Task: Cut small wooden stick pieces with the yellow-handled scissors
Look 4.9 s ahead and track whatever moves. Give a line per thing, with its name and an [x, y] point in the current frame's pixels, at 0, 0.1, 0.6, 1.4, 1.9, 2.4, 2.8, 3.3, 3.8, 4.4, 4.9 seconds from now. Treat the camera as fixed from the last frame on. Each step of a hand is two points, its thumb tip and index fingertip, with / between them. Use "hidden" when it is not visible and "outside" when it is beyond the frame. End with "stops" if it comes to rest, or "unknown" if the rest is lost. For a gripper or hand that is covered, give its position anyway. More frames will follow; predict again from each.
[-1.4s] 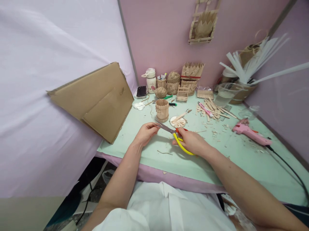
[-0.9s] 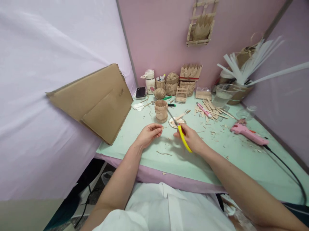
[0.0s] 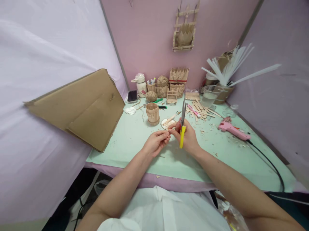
yellow-handled scissors: [183, 126] [184, 127] [167, 131] [165, 133] [165, 133] [166, 133] [165, 135] [165, 136] [167, 134] [165, 136] [165, 136]
small wooden stick piece: [168, 132] [167, 130] [156, 127] [154, 128] [153, 128] [153, 128] [151, 130] [151, 130] [153, 130] [150, 130] [150, 131]
left hand: [170, 132]/[170, 133] [168, 130]/[168, 131] [156, 127]/[158, 128] [155, 128]/[155, 129] [155, 129]/[155, 128] [152, 130]/[153, 129] [153, 132]/[154, 131] [153, 132]/[154, 132] [153, 132]/[153, 131] [151, 133]/[153, 132] [151, 134]/[153, 132]
right hand: [170, 130]/[176, 128] [170, 130]/[176, 128] [165, 139]/[170, 135] [164, 140]/[169, 136] [164, 140]/[169, 139] [164, 140]/[170, 139] [164, 142]/[169, 138] stops

